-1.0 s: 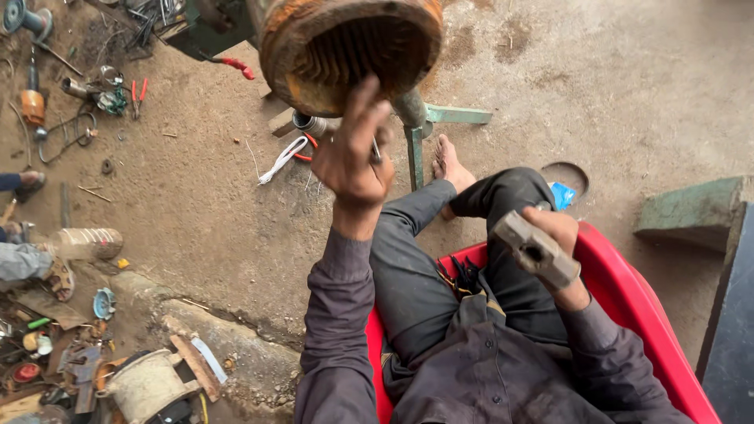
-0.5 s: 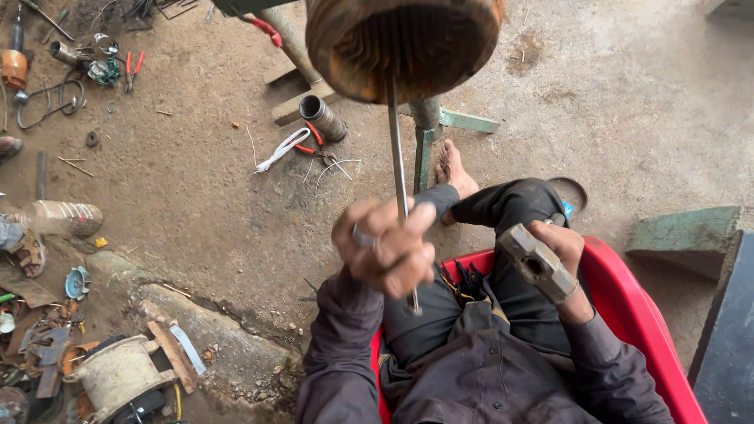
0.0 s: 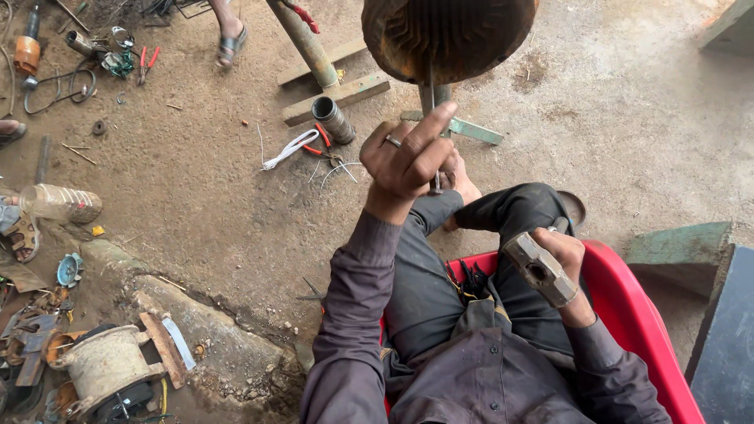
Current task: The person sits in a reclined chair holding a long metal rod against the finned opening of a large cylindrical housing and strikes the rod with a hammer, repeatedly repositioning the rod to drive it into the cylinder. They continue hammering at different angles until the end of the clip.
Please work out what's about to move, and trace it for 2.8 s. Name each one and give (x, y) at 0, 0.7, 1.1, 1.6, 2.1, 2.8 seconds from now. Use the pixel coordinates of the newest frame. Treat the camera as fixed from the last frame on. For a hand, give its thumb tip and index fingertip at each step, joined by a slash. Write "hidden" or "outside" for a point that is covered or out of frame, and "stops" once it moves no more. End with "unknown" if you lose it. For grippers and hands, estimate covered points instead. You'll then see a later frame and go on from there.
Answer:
long thin metal rod: (434, 112) (441, 114) (442, 107) hidden hidden (489, 180)
steel sledge hammer: (538, 270) (591, 237) (591, 248) (618, 257) (543, 227) (592, 247)
left hand: (452, 135)/(439, 135) (450, 120)/(448, 97) (461, 146)/(461, 133) (463, 84)/(462, 60) (460, 88)/(472, 72) (520, 275)/(548, 277)
right hand: (517, 254)/(538, 253) (545, 220)/(551, 225) (543, 230)/(541, 230) (569, 215)/(572, 222) (501, 230)/(510, 216) (535, 234)/(534, 226)

